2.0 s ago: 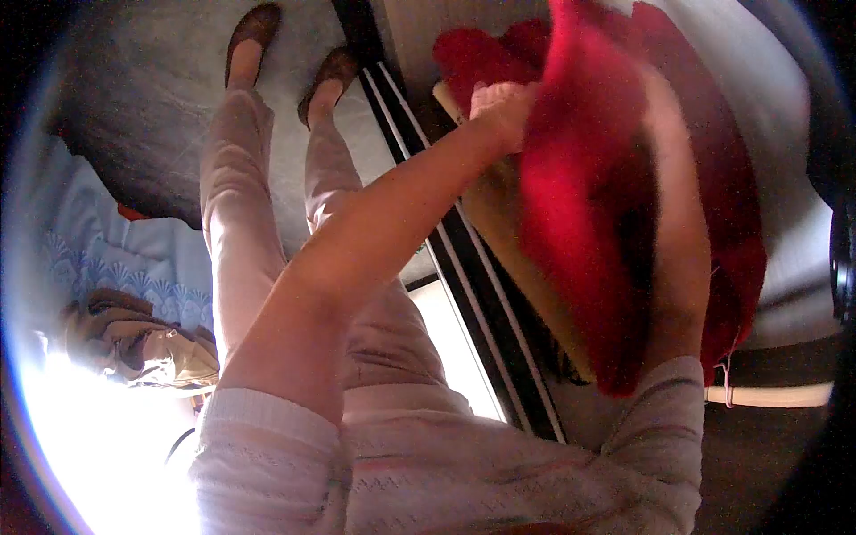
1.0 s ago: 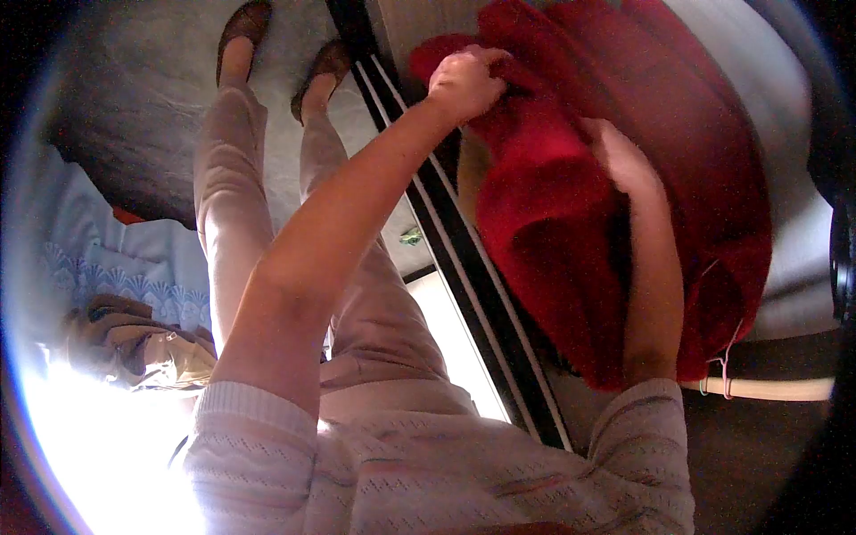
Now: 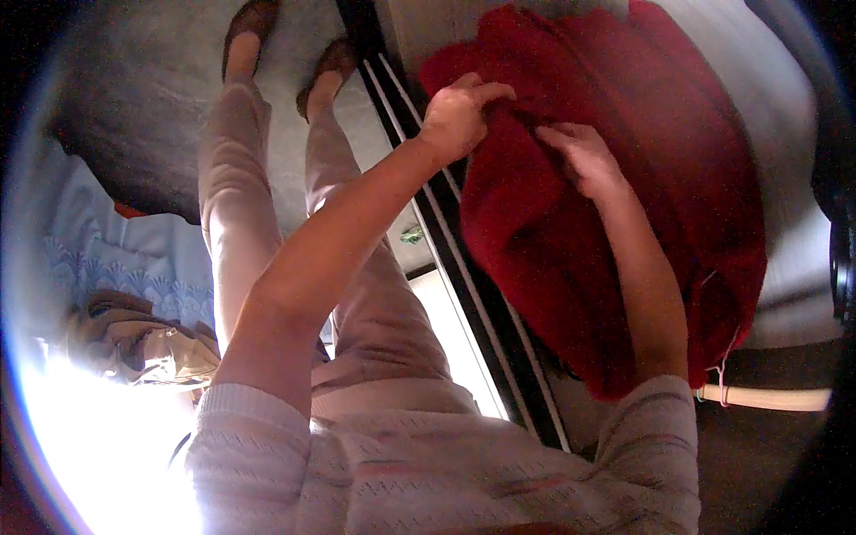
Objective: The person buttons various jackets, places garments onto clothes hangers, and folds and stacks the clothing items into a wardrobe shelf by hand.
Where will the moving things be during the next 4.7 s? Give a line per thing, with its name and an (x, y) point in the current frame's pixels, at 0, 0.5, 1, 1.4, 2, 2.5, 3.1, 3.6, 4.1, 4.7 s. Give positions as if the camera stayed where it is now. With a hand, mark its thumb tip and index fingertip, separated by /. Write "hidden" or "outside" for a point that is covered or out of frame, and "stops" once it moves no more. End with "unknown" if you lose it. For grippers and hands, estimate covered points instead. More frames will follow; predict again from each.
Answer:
red wool coat: (582, 214) (568, 213) (569, 225) (580, 212) (596, 192) (577, 189) (561, 192) (661, 216) stops
left hand: (479, 113)/(510, 94) (460, 135)/(489, 115) (468, 145)/(491, 128) (484, 155)/(499, 123) (526, 87)/(541, 91) (503, 149)/(507, 152) (510, 179)/(511, 165) (412, 177)/(404, 161) (155, 336)/(152, 322) (201, 367)/(198, 358)
right hand: (543, 130)/(541, 137) (522, 115)/(515, 117) (545, 133)/(552, 140) (560, 146)/(561, 145) (584, 66)/(579, 67) (532, 95)/(554, 80) (518, 65)/(537, 55) (554, 181)/(571, 141) (472, 301)/(439, 254) outside

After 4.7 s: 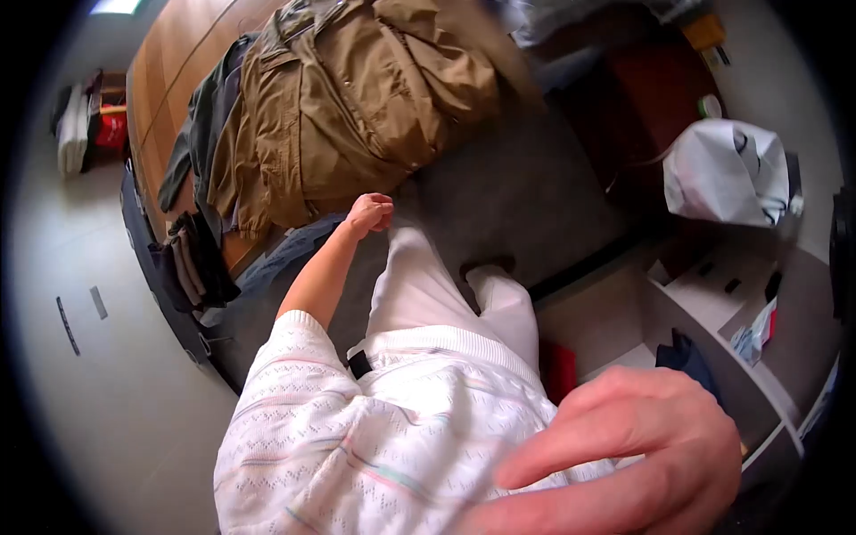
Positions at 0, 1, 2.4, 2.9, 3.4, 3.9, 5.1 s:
tan jacket with checked collar and green hanger: (368, 100) (357, 87) (275, 115) (251, 152) (264, 174) (257, 172) (378, 121)
olive-brown wool coat: (230, 174) (230, 174) (305, 17) (257, 39) (280, 65) (231, 50) (413, 121)
pink clothes hanger: hidden outside outside outside (328, 6) outside hidden
left hand: (393, 205)/(395, 204) (287, 20)/(294, 18) (143, 116)/(169, 91) (116, 161)/(130, 131) (128, 174)/(141, 153) (120, 172)/(132, 149) (344, 230)/(376, 138)
right hand: outside (485, 225)/(492, 237) outside (340, 1)/outside (326, 9)/(337, 2) outside outside

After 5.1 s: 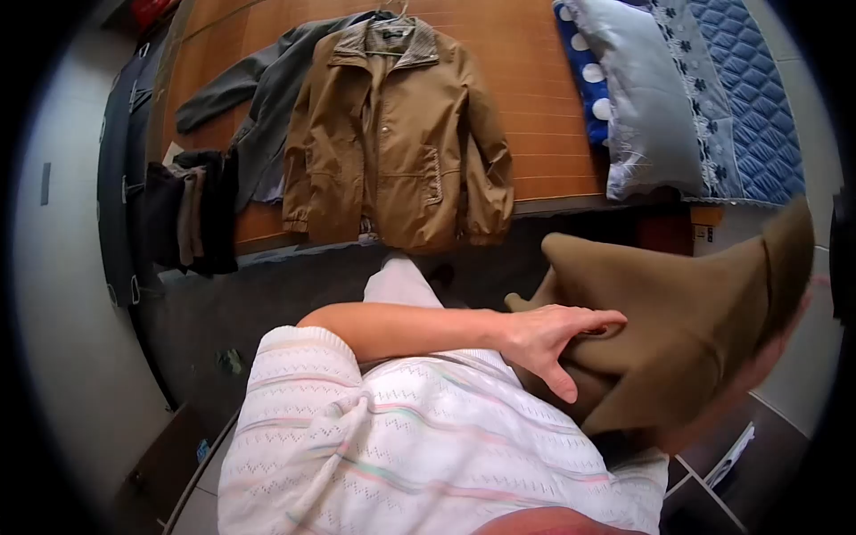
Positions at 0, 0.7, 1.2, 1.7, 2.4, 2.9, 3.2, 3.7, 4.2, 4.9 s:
olive-brown wool coat: (662, 328) (371, 129) (380, 129) (377, 122) (368, 123) (374, 121) (377, 131) (372, 126) (377, 124) (379, 124)
left hand: (569, 394)/(620, 315) (282, 146)/(274, 149) (364, 179)/(356, 152) (352, 163)/(352, 148) (379, 172)/(381, 162) (370, 94)/(360, 84) (369, 104)/(365, 99) (362, 106)/(359, 102) (378, 85)/(379, 84) (369, 87)/(372, 84)
right hand: (768, 280)/(755, 252) (428, 111)/(431, 112) (468, 127)/(472, 120) (478, 139)/(483, 124) (403, 74)/(401, 76) (392, 70)/(381, 65) (400, 84)/(394, 80) (383, 73)/(392, 77) (384, 77)/(387, 82) (379, 76)/(378, 82)

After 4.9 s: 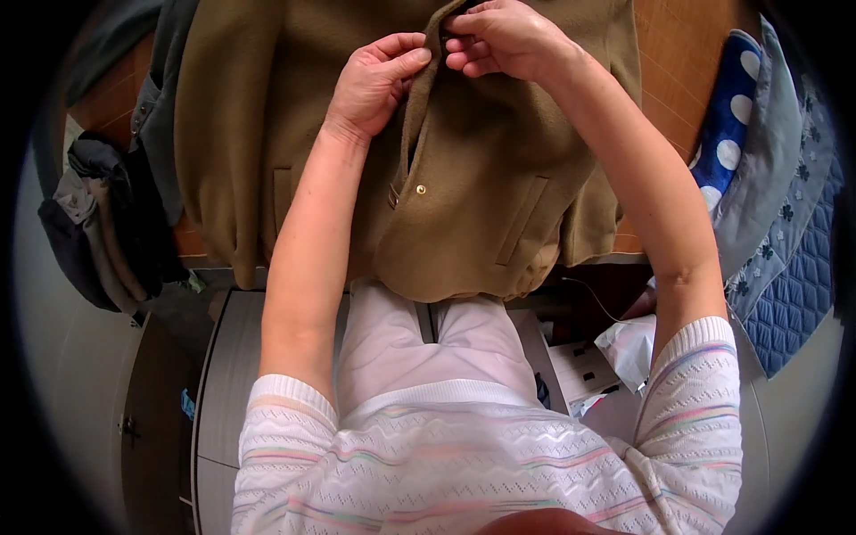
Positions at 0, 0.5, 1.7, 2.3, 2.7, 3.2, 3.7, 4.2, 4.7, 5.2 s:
olive-brown wool coat: (421, 140) (422, 142) (402, 150) (400, 168) (404, 151) (429, 89) (417, 74) (385, 274) (401, 198) (377, 197)
left hand: (421, 49)/(429, 38) (434, 56)/(437, 45) (374, 205)/(369, 190) (408, 277)/(425, 264) (405, 258)/(416, 246) (414, 201)/(422, 169) (413, 197)/(421, 166) unknown
right hand: (450, 21)/(445, 34) (454, 28)/(446, 40) (426, 233)/(415, 215) (425, 309)/(425, 305) (459, 302)/(448, 291) outside outside (738, 165)/(730, 160) (703, 121)/(712, 100) outside

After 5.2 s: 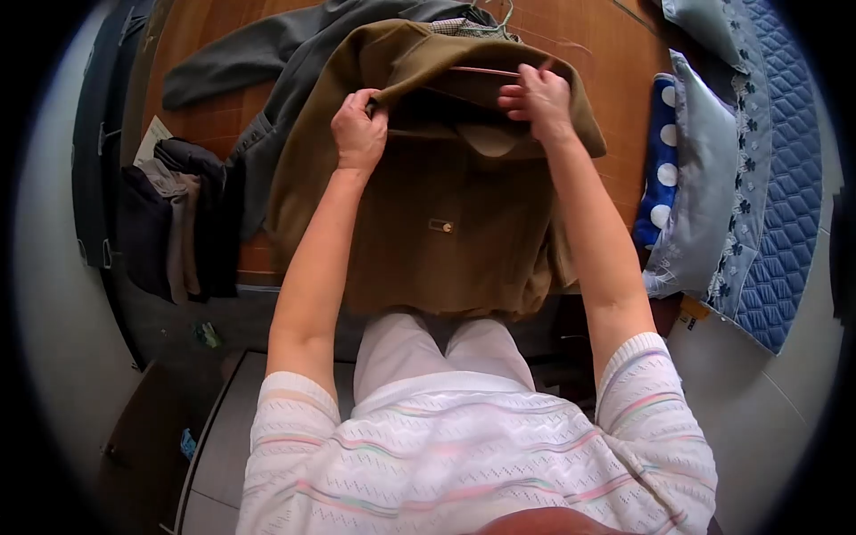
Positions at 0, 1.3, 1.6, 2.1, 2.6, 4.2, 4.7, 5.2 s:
olive-brown wool coat: (435, 194) (435, 194) (443, 217) (457, 201) (478, 186) (626, 428) (633, 492) (633, 515)
pink clothes hanger: (515, 74) (624, 214) (544, 157) (548, 104) (529, 71) (661, 207) (705, 421) (690, 514)
left hand: (382, 105)/(378, 92) (429, 55)/(426, 42) (477, 124)/(473, 105) (435, 77)/(423, 58) (431, 80)/(415, 80) (690, 406)/(727, 385) unknown
right hand: (524, 66)/(517, 77) (647, 192)/(630, 189) (533, 113)/(522, 117) (543, 85)/(531, 86) (551, 124)/(585, 114) (703, 391)/(706, 361) unknown

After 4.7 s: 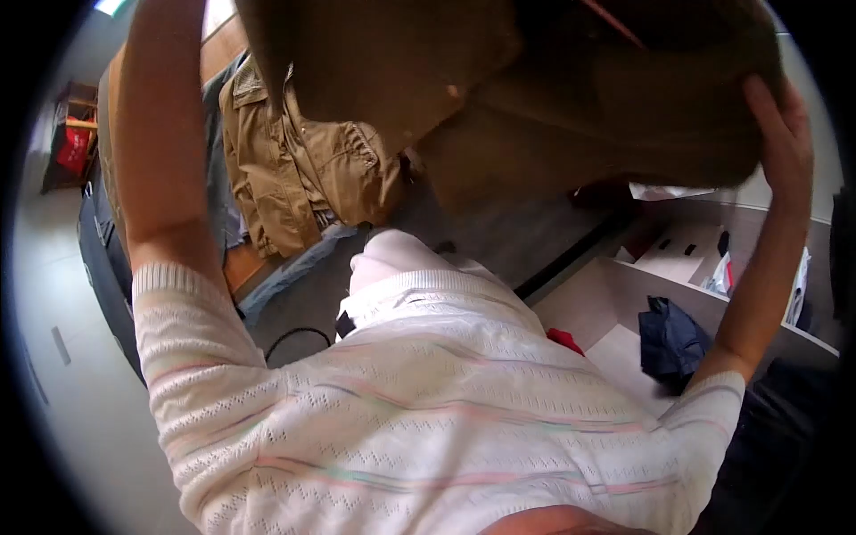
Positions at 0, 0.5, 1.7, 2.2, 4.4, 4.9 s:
olive-brown wool coat: (410, 59) (676, 172) (704, 199) (713, 189) hidden hidden
pink clothes hanger: outside (792, 111) (832, 225) (783, 197) hidden hidden

